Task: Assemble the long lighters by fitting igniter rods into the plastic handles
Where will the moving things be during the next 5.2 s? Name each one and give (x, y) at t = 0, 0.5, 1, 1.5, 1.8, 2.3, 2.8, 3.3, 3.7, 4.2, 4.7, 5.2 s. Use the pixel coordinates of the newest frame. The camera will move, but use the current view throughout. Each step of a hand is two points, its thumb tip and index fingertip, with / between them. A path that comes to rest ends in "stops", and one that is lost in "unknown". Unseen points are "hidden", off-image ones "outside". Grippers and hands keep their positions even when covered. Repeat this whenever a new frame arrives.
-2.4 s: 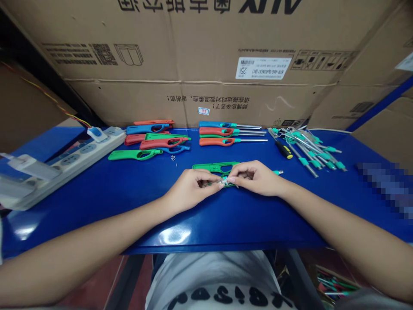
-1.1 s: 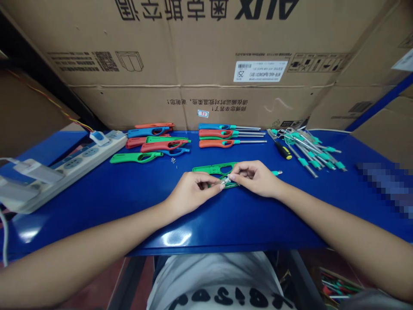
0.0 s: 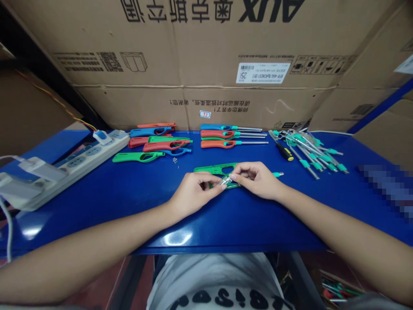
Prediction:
green long lighter with metal rod: (231, 185) (231, 184) (232, 186) (229, 184) (230, 184) (225, 186) (223, 186) (223, 186) (227, 184) stops
green handle cover half: (216, 169) (216, 169) (216, 169) (216, 169) (216, 169) (216, 169) (216, 169) (216, 169) (216, 169) (216, 169) (217, 169) (223, 163)
left hand: (225, 187)/(226, 186) (226, 185)/(224, 184) (226, 189)/(224, 190) (212, 188)/(211, 187) (213, 188)/(214, 187) (214, 188)/(217, 188) (214, 187)/(214, 187) (212, 188)/(212, 188) (218, 189)/(223, 186) (216, 190)/(230, 188) (218, 189)/(227, 189) (214, 177)/(222, 162)
right hand: (227, 182)/(234, 182) (229, 177)/(235, 178) (226, 184)/(233, 184) (232, 162)/(234, 172) (232, 164)/(233, 173) (231, 187)/(220, 180) (231, 190)/(219, 184) (233, 190)/(221, 186) (240, 184)/(239, 185) (238, 183)/(238, 186) (241, 169)/(230, 170) (236, 165)/(241, 163)

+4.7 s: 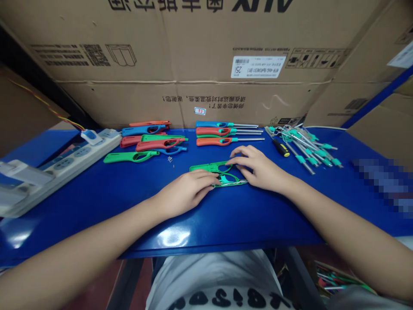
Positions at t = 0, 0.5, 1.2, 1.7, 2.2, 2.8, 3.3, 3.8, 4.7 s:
green long lighter with metal rod: (228, 182) (226, 181) (223, 183) (223, 183) (223, 182) (224, 174) stops
green handle cover half: (213, 167) (219, 160) (218, 179) (217, 180) (217, 180) (218, 173) stops
left hand: (214, 188)/(223, 188) (210, 175)/(218, 160) (210, 188)/(213, 180) (209, 189)/(212, 180) (207, 189)/(208, 181) (209, 180)/(205, 174) (210, 182)/(209, 175) (215, 184)/(215, 170) (215, 183)/(217, 167)
right hand: (238, 167)/(227, 168) (233, 163)/(238, 160) (230, 186)/(226, 174) (231, 187)/(224, 174) (229, 186)/(222, 174) (231, 179)/(229, 174) (232, 177)/(233, 175) (230, 173)/(231, 173) (228, 177)/(231, 178)

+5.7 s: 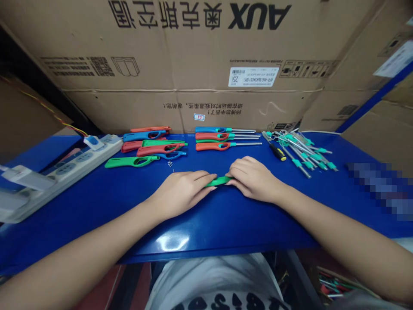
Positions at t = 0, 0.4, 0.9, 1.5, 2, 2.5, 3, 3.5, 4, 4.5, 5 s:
green long lighter with metal rod: (221, 181) (217, 171) (213, 170) (218, 180) (217, 182) (217, 185) (218, 182) (225, 172) (226, 174) (232, 177) (231, 191)
green handle cover half: (218, 181) (209, 172) (206, 171) (211, 179) (210, 181) (209, 185) (212, 182) (217, 173) (218, 175) (225, 178) (225, 191)
black and yellow screwdriver: (278, 152) (278, 152) (278, 152) (278, 152) (278, 152) (278, 152) (278, 152) (278, 152) (285, 141) (292, 130) (200, 163)
left hand: (213, 188)/(216, 177) (206, 178)/(206, 174) (204, 177)/(205, 172) (213, 185)/(215, 182) (217, 186)/(214, 191) (214, 190)/(214, 190) (214, 189)/(216, 183) (211, 181)/(211, 169) (207, 180)/(209, 172) (208, 184)/(214, 175) (214, 200)/(226, 190)
right hand: (226, 181)/(228, 179) (240, 172)/(238, 163) (245, 165)/(243, 163) (232, 183)/(229, 180) (233, 183)/(230, 180) (233, 183)/(230, 184) (230, 183)/(231, 183) (241, 170)/(245, 170) (263, 146)/(258, 146) (283, 132)/(282, 129) (195, 164)/(194, 164)

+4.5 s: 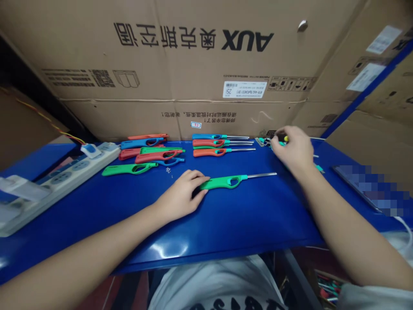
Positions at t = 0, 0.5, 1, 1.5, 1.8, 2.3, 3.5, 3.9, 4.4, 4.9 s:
green long lighter with metal rod: (229, 182) (228, 195) (235, 192) (237, 191) (238, 191) (238, 191) (238, 192) (237, 192) stops
green handle cover half: (222, 183) (223, 195) (229, 192) stops
black and yellow screwdriver: (281, 137) (198, 169) (227, 146) (243, 148) (239, 150) (244, 148) (237, 157) (230, 159) (227, 154) (225, 156)
left hand: (206, 189)/(212, 180) (212, 204)/(224, 195) (215, 203)/(225, 193) (211, 194)/(214, 186) (214, 199)/(219, 189) (211, 191)/(215, 185) (212, 189)/(212, 189) (214, 193)/(212, 193) (217, 195)/(215, 195) (217, 203)/(219, 187)
right hand: (274, 138)/(273, 136) (195, 170)/(193, 170) (231, 136)/(226, 144) (238, 133)/(240, 146) (232, 139)/(236, 152) (237, 136)/(240, 150) (234, 138)/(234, 154) (227, 151)/(226, 148) (217, 171)/(223, 136) (216, 168)/(220, 138)

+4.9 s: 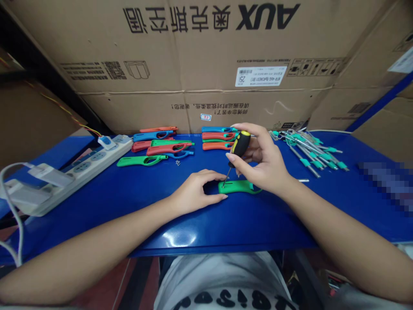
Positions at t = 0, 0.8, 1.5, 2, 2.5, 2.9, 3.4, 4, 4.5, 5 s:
black and yellow screwdriver: (239, 147) (238, 153) (232, 149) (229, 154) (230, 153) (232, 155) (241, 155) (235, 155) (231, 160) (232, 159)
right hand: (228, 160)/(233, 128) (227, 168)/(231, 137) (226, 168)/(223, 129) (226, 166)/(218, 135) (234, 151)/(221, 131) (237, 150)/(222, 135) (228, 160)/(230, 142) (240, 150)/(222, 132) (237, 160)/(217, 140) (233, 161)/(218, 146)

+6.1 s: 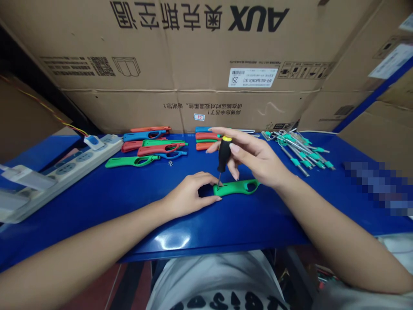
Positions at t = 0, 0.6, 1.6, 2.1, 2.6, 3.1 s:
green long lighter with metal rod: (242, 187) (242, 187) (227, 190) (239, 186) (223, 190) (230, 188)
green handle cover half: (236, 187) (236, 187) (225, 190) (234, 186) (221, 190) (227, 188)
right hand: (231, 146)/(211, 133) (227, 150)/(214, 139) (210, 169)/(209, 153) (219, 157)/(213, 147) (210, 168)/(205, 152) (220, 159)/(204, 141)

